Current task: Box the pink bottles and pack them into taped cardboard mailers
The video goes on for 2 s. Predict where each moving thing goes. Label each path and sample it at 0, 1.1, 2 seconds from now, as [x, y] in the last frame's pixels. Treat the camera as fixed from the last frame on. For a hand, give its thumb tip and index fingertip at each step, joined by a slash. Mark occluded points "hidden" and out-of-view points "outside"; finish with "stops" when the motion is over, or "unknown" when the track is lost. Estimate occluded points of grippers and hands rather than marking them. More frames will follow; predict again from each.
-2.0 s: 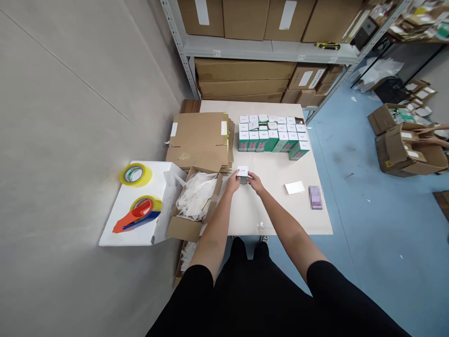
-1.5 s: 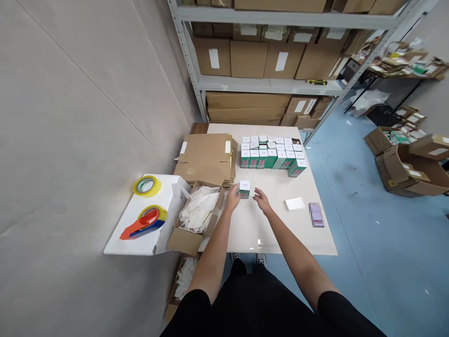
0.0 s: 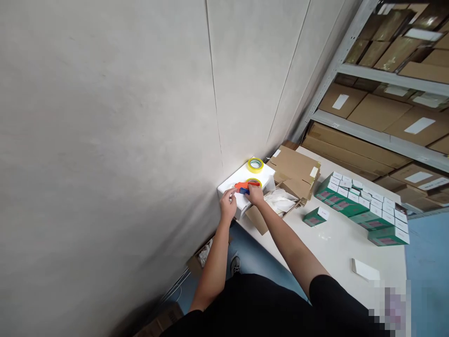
orange and blue tape dispenser: [248, 187] [347, 254] [384, 313]
left hand: [233, 195]/[238, 189] [333, 218]/[336, 214] [377, 244]/[377, 237]
right hand: [246, 195]/[246, 189] [343, 260]/[345, 255] [377, 298]/[381, 292]

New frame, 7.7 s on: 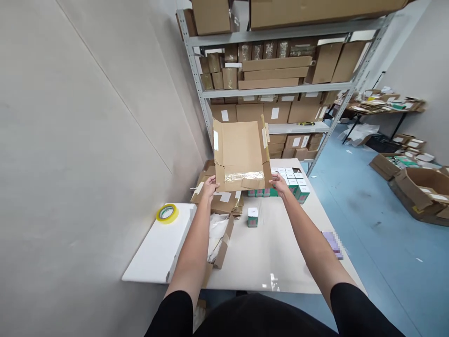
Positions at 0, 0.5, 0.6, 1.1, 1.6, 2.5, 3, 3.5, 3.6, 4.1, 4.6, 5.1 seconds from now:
brown cardboard mailer box: [241, 154] [267, 173] [269, 177] [269, 205] [272, 235] [305, 242] [312, 248] [285, 239] [279, 243] [277, 247] stops
left hand: [219, 184]/[217, 176] [241, 208]/[238, 198] [242, 212]/[239, 202] [235, 236]/[234, 224] [254, 252]/[254, 235] [278, 213]/[268, 207] [273, 195]/[264, 195] [251, 221]/[246, 214] [251, 228]/[243, 219] [256, 238]/[244, 220] unknown
right hand: [267, 180]/[272, 176] [300, 208]/[301, 202] [301, 214]/[302, 207] [301, 251]/[306, 247] [293, 288]/[293, 276] [346, 267]/[336, 261] [379, 279]/[367, 273] [329, 249]/[324, 240] [318, 249]/[315, 238] [310, 250]/[305, 233] [307, 248]/[304, 236] [305, 243]/[308, 232]

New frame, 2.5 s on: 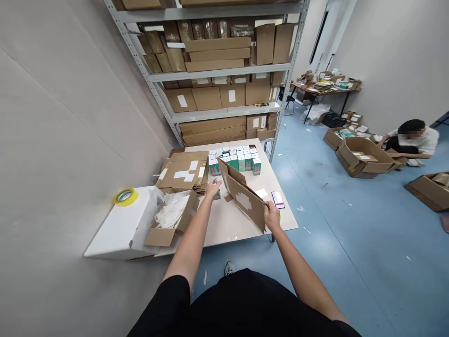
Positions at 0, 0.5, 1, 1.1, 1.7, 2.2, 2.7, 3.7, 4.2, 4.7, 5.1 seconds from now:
brown cardboard mailer box: [242, 197] [245, 198] [227, 198] [223, 202] [221, 204] [221, 205] [221, 205] [224, 205] [220, 210] [216, 207] [217, 208]
left hand: [222, 179]/[217, 177] [218, 166]/[215, 169] [200, 189]/[197, 185] [200, 195]/[195, 189] [204, 201]/[195, 190] unknown
right hand: [266, 205]/[262, 203] [279, 204]/[275, 204] [256, 196]/[256, 192] [251, 199]/[251, 193] [244, 200]/[242, 189] [242, 199]/[243, 193] [243, 198]/[249, 191] [244, 203]/[249, 190] unknown

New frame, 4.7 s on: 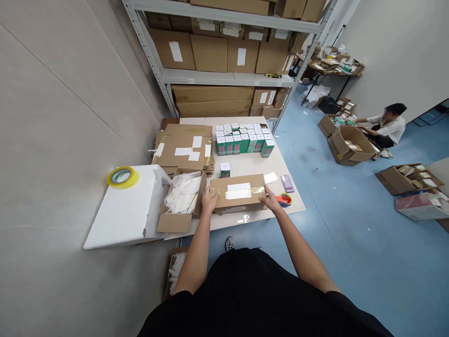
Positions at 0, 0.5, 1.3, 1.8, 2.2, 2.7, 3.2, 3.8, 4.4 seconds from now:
orange and blue tape dispenser: [283, 199] [283, 199] [283, 199] [284, 197] [293, 195] [298, 184] [272, 189] [272, 191] [268, 186]
brown cardboard mailer box: [238, 193] [237, 193] [235, 192] [236, 195] [238, 193] [249, 193] [251, 194] [254, 195] [258, 196]
left hand: [217, 193]/[211, 186] [220, 190]/[210, 184] [219, 188]/[209, 185] [221, 191]/[212, 188] [224, 190]/[215, 188] [233, 191]/[225, 188] [235, 192]/[223, 186] unknown
right hand: [259, 198]/[261, 184] [258, 199]/[260, 186] [274, 192]/[280, 181] [281, 204]/[281, 197] [291, 201]/[292, 195] [299, 192]/[298, 189] [272, 199]/[273, 193] [272, 201]/[271, 195] [269, 187]/[267, 187]

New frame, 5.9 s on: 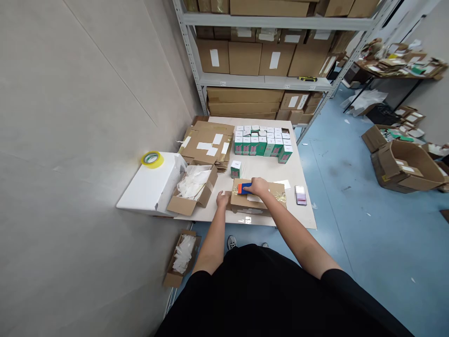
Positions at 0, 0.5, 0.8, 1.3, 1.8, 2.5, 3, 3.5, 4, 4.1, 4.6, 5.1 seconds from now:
orange and blue tape dispenser: [247, 188] [247, 191] [246, 190] [249, 189] [281, 192] [313, 198] [299, 198] [308, 212] [309, 216] stops
left hand: [231, 193]/[226, 189] [235, 201]/[239, 185] [234, 201]/[239, 182] stops
right hand: [245, 189]/[252, 185] [245, 189]/[251, 187] [245, 190]/[251, 188] [247, 189]/[253, 186] [279, 190]/[287, 191] [311, 197]/[319, 199] [294, 199]/[301, 199] [304, 213]/[305, 215] [304, 222]/[305, 219] [304, 220]/[305, 217] [286, 202]/[285, 197] [286, 201]/[283, 201]

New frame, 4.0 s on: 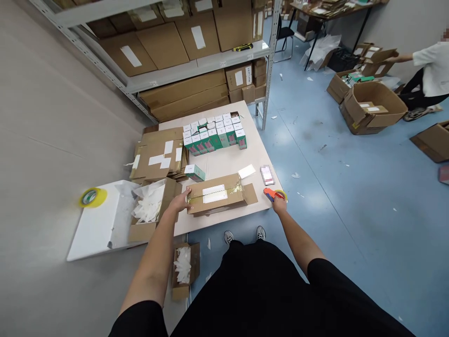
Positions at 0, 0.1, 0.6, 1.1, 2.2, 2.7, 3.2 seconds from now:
left hand: [190, 208]/[192, 188] [190, 208]/[191, 189] [192, 208]/[192, 188] [192, 209]/[192, 189] [195, 209]/[193, 189] [196, 196]/[188, 188] [197, 196]/[195, 190]
right hand: [273, 202]/[274, 199] [272, 201]/[273, 197] [246, 192]/[245, 187] [247, 190]/[245, 191] [237, 189]/[239, 189] [236, 184]/[241, 190] unknown

